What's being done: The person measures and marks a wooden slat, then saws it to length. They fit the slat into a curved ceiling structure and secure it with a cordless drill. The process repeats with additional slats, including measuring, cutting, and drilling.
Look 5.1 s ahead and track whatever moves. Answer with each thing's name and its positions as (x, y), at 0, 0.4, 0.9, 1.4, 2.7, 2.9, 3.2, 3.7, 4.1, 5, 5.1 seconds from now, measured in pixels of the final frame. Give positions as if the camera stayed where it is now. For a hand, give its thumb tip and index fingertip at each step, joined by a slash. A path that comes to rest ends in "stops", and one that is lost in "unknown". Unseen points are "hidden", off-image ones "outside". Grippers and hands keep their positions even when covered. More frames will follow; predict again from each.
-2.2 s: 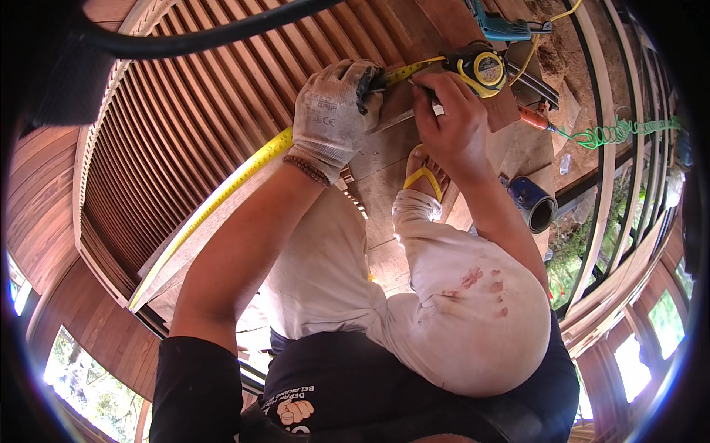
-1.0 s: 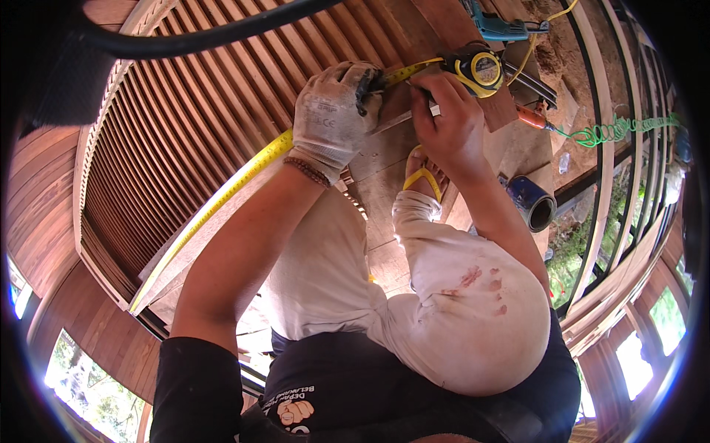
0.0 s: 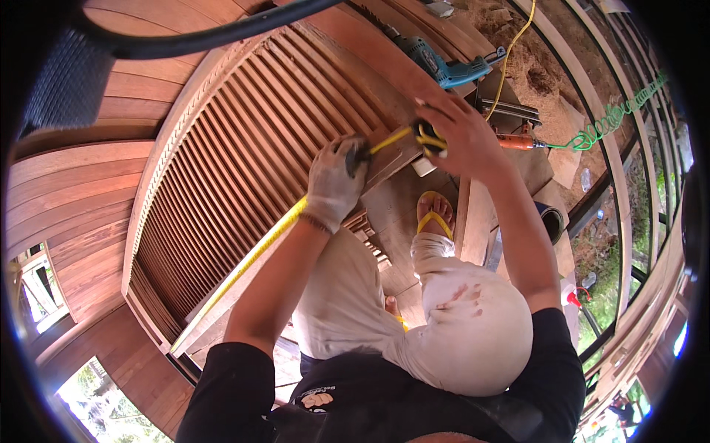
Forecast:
yellow and black tape measure: (430, 135) (424, 217) (443, 237) (477, 258) (505, 264) (505, 264) (505, 264) (505, 264) hidden hidden hidden
marking pencil: (416, 167) (414, 192) hidden hidden hidden hidden hidden hidden hidden hidden hidden
steel try square with orange handle: hidden hidden (496, 245) (496, 245) (496, 245) (494, 249) (508, 281) (553, 205) (390, 147) (360, 133) (357, 132)
long wooden slat: (261, 260) (261, 260) (261, 260) (261, 260) (304, 161) (301, 168) (292, 202) (285, 217) (265, 237) (275, 239) (273, 239)
left hand: (361, 161)/(361, 143) (320, 260)/(318, 250) (361, 259)/(374, 242) (464, 250)/(489, 226) (340, 153)/(326, 122) (349, 159)/(335, 128) (346, 165)/(332, 130) (342, 160)/(339, 139) (340, 163)/(328, 130) (380, 209)/(362, 143) (378, 212)/(362, 145)
right hand: (432, 155)/(423, 112) (424, 243)/(418, 203) (447, 261)/(454, 224) (473, 269)/(492, 254) (480, 288)/(487, 277) (476, 296)/(484, 281) (489, 316)/(500, 304) (538, 284)/(540, 264) (397, 205)/(392, 196) (392, 178)/(383, 181) (391, 179)/(382, 182)

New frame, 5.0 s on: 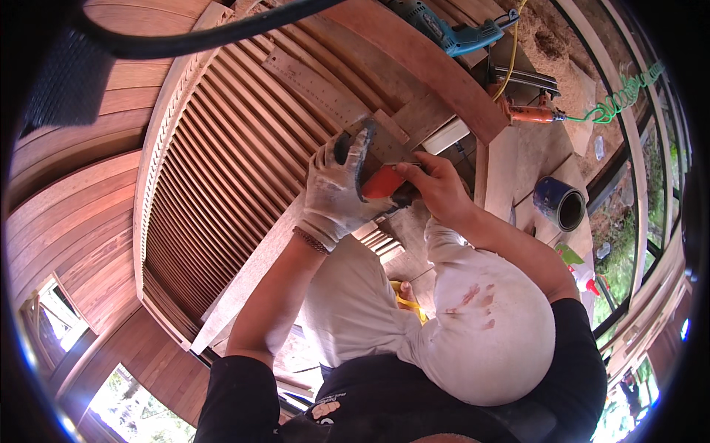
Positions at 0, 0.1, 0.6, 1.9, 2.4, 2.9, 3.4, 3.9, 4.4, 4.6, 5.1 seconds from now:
marking pencil: hidden hidden hidden hidden (394, 120) (450, 119) hidden hidden hidden hidden hidden
steel try square with orange handle: (357, 119) (352, 117) (355, 115) (352, 112) (350, 111) (355, 114) (364, 118) (475, 131) (522, 158) (528, 169) (543, 221)
long wooden slat: (277, 238) (275, 238) (276, 237) (276, 236) (275, 236) (277, 236) (279, 236) (264, 252) (271, 247) (273, 248) (275, 253)
left hand: (388, 200)/(362, 127) (386, 203)/(362, 129) (387, 202)/(368, 127) (389, 200)/(373, 126) (388, 200)/(371, 129) (387, 198)/(368, 127) (386, 200)/(365, 125) (367, 187)/(337, 128) (367, 179)/(333, 131) (372, 182)/(338, 140) (377, 191)/(346, 140)
right hand: (399, 165)/(390, 168) (399, 167)/(389, 169) (403, 165)/(391, 167) (435, 164)/(429, 155) (395, 123)/(400, 119) (415, 150)/(414, 143) (408, 162)/(408, 156) (478, 176)/(474, 164) (538, 208)/(537, 184) (545, 218)/(543, 192) (600, 281)/(580, 255)

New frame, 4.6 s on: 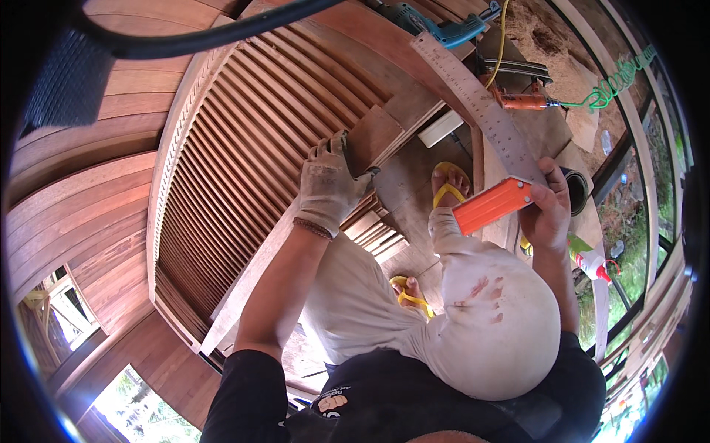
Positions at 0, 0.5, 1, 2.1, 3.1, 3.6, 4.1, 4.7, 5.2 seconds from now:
steel try square with orange handle: (499, 127) (530, 190) (453, 202) (390, 100) (347, 148) (350, 131) (355, 128) (350, 146) (349, 149)
long wooden slat: (276, 235) (277, 236) (313, 228) (313, 228) (298, 230) (302, 222) (299, 218) (305, 213) (304, 211)
left hand: (370, 172)/(337, 134) (373, 178)/(343, 132) (465, 287)/(462, 197) (346, 128)/(321, 107) (387, 196)/(373, 154) (380, 177)/(372, 146) (379, 176)/(364, 141) (386, 157)/(371, 124) (386, 160)/(362, 113)
right hand: (538, 190)/(534, 165) (595, 231)/(574, 216) (488, 195)/(491, 216) (487, 157)/(459, 153) (376, 168)/(379, 162) (377, 163)/(378, 161) (385, 161)/(380, 161) stops

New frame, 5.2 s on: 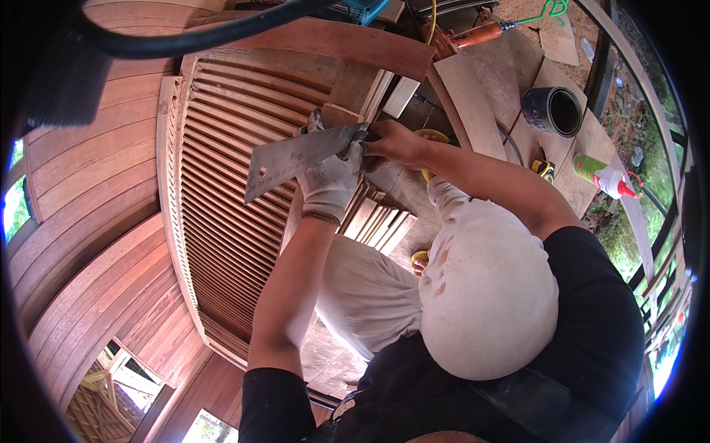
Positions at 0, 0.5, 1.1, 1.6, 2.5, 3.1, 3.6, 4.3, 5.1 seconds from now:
steel try square with orange handle: (318, 150) (319, 149) (317, 147) (317, 147) (378, 106) (248, 336) (334, 314) stops
long wooden slat: (293, 221) (293, 223) (292, 223) (290, 221) (293, 259) stops
hand saw with wooden handle: hidden hidden hidden hidden hidden (369, 342) (369, 342) (366, 342) (260, 196)
left hand: (356, 146)/(315, 112) (355, 144)/(318, 115) (356, 144)/(318, 114) (355, 140)/(319, 114) (376, 127)/(353, 102) (253, 358)/(248, 349) (358, 321)/(358, 326) (373, 329)/(378, 327) (140, 209)/(137, 168)
right hand: (358, 148)/(358, 149) (385, 133)/(378, 128) (374, 129)/(368, 125) (381, 128)/(375, 122) (391, 119)/(385, 95) (425, 117)/(417, 112) (409, 144)/(397, 134) (490, 133)/(483, 122) (431, 357)/(369, 371)

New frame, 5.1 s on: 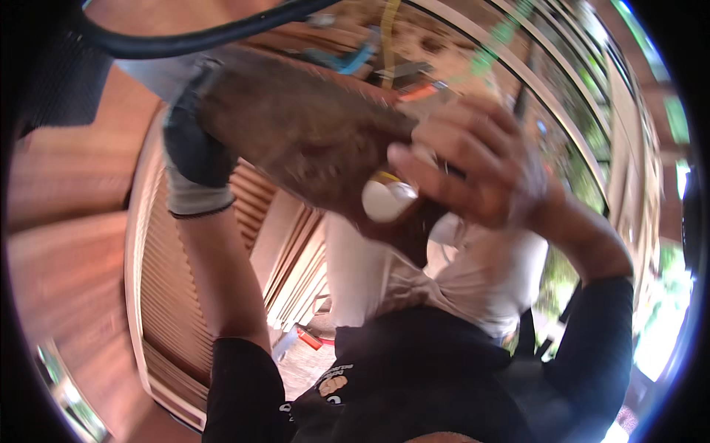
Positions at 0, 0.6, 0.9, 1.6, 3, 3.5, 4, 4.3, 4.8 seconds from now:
long wooden slat: (270, 244) (287, 190) (283, 193) (262, 255) (267, 252) (267, 251) (266, 253) (266, 253) (263, 262)
hand saw with wooden handle: (300, 138) hidden hidden (390, 140) (420, 152) (384, 133) (382, 137) (370, 130) (377, 137)
left hand: (214, 106)/(232, 77) (346, 132)/(313, 113) (338, 130)/(307, 115) (314, 122)/(309, 126) (311, 120)/(305, 130) (310, 121)/(305, 131) (308, 123)/(301, 131) (309, 124)/(301, 130) (338, 144)/(303, 128)
right hand: (441, 189)/(419, 161) (659, 306)/(677, 299) unknown

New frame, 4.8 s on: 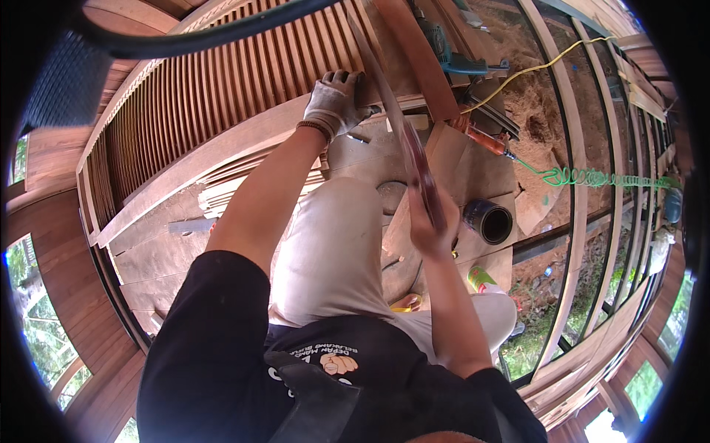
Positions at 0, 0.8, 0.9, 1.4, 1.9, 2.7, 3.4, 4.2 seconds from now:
hand saw with wooden handle: (398, 124) (397, 106) (407, 160) (416, 194) (402, 141) (402, 140) (412, 192) (414, 185)
right hand: (412, 191)/(413, 188) (408, 177)/(409, 177) (415, 233)/(419, 232) (418, 258)/(420, 252) (411, 207)/(411, 202) (409, 210)/(413, 211) (416, 235)/(416, 233) (418, 242)/(420, 237)

